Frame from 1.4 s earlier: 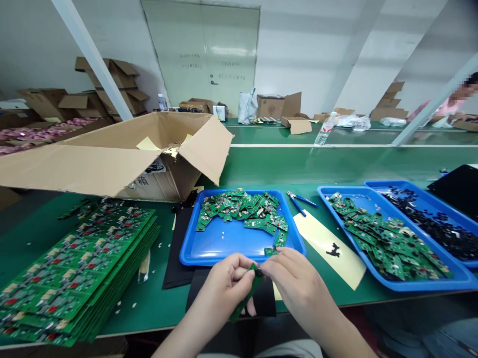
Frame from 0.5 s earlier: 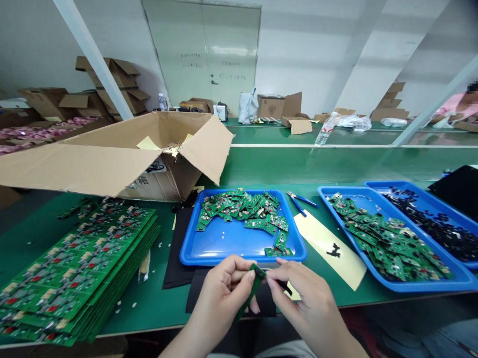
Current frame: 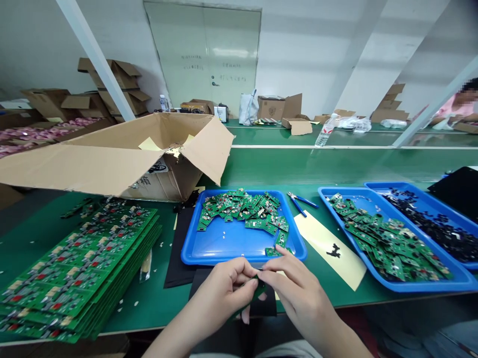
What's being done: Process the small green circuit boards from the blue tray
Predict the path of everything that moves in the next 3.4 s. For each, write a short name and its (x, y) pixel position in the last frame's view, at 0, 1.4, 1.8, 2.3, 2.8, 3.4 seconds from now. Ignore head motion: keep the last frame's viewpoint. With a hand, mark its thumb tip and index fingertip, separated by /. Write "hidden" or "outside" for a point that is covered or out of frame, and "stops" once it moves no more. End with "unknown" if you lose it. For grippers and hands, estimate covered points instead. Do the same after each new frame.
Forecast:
small green circuit board: (258, 288) (253, 274) (250, 272) (256, 277) (252, 269) (248, 261)
left hand: (260, 279)/(259, 287) (253, 282)/(255, 260) (246, 275)/(252, 261) (253, 287)/(257, 264) (251, 281)/(261, 253) (246, 271)/(248, 246)
right hand: (274, 277)/(259, 277) (277, 284)/(265, 264) (264, 289)/(256, 281) (266, 274)/(260, 278) (266, 265)/(259, 266) (253, 274)/(253, 282)

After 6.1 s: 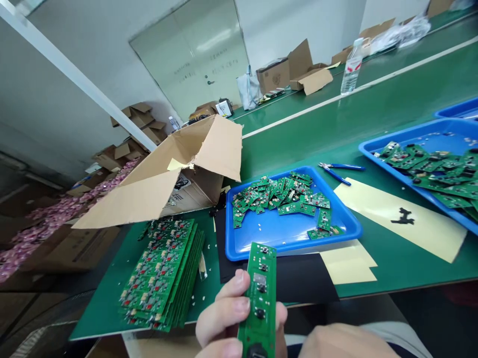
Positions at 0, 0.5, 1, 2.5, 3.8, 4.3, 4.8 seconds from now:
small green circuit board: (259, 301) (258, 296) (257, 281) (273, 263) hidden hidden hidden
black foam sheet with yellow backing: (288, 280) (288, 280) (288, 280) (288, 280) (292, 285) (255, 316) (279, 274)
left hand: (267, 290)/(250, 341) (265, 283)/(245, 331) (271, 292)/(258, 321) (276, 275)/(259, 258) (254, 290)/(248, 274) (233, 306)/(242, 300) (230, 273)/(224, 261)

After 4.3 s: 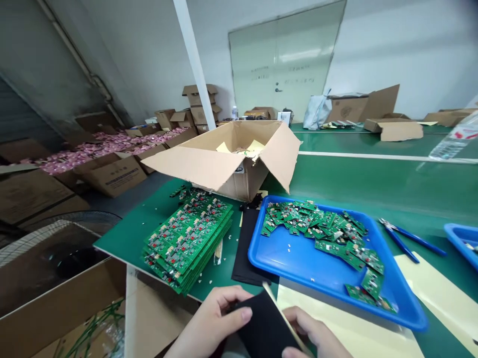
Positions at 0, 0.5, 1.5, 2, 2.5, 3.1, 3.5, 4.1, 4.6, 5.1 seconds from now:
black foam sheet with yellow backing: (265, 326) (299, 301) (306, 304) (242, 309) (240, 307) (241, 296) stops
stack of black foam sheets: (245, 249) (245, 249) (232, 302) (230, 317) (230, 316) (232, 322) (235, 320) (237, 322) stops
left hand: (251, 303)/(254, 301) (243, 268)/(236, 253) (224, 318)/(219, 326) (218, 325)/(228, 320) (233, 354)/(216, 315) (218, 326)/(219, 319) (224, 342)/(219, 314) (231, 356)/(223, 319) outside/(224, 320) outside/(223, 322)

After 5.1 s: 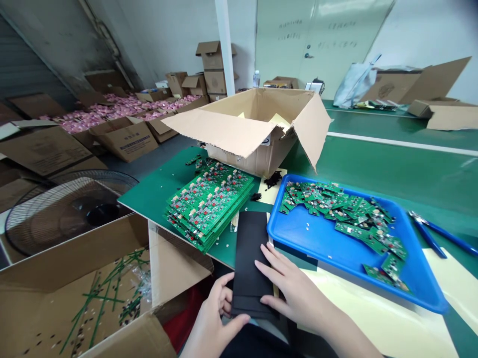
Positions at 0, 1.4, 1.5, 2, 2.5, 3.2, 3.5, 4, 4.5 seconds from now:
black foam sheet with yellow backing: (252, 259) (263, 247) (267, 252) (298, 272) (311, 272) (317, 251) (332, 263) hidden hidden
stack of black foam sheets: (250, 280) (253, 272) (255, 272) (247, 245) (259, 240) (259, 240) (259, 240) (250, 245) (259, 238)
blue tray of circuit boards: (350, 237) (350, 237) (350, 237) (350, 237) (349, 219) (358, 215) (356, 220) (357, 231) (356, 230)
yellow backing paper sheets: (377, 318) (377, 318) (377, 318) (377, 318) (350, 308) (359, 289) (346, 283) (333, 281) (333, 281)
left hand: (244, 314)/(233, 278) (243, 287)/(241, 281) (241, 281)/(237, 277) (232, 268)/(220, 257) (301, 302)/(310, 270) (315, 266)/(322, 246) (328, 288)/(331, 266) (226, 278)/(226, 256) (240, 269)/(250, 248)
right hand: (269, 298)/(255, 264) (309, 278)/(293, 272) (318, 279)/(303, 272) (355, 292)/(341, 283) (377, 284)/(365, 272) (385, 264)/(372, 254) (376, 275)/(367, 267) (377, 289)/(370, 277) (378, 290)/(371, 278)

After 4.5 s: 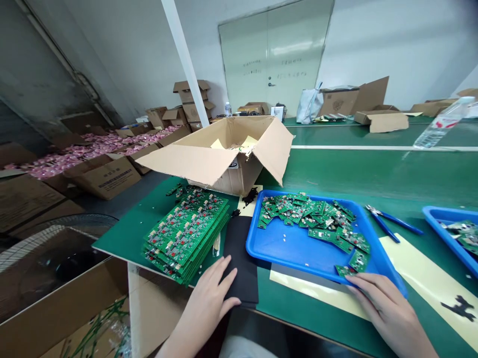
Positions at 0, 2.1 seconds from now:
stack of black foam sheets: (240, 261) (241, 250)
left hand: (230, 299)/(236, 272) (221, 280)/(228, 262)
right hand: (355, 291)/(348, 280) (344, 277)/(330, 279)

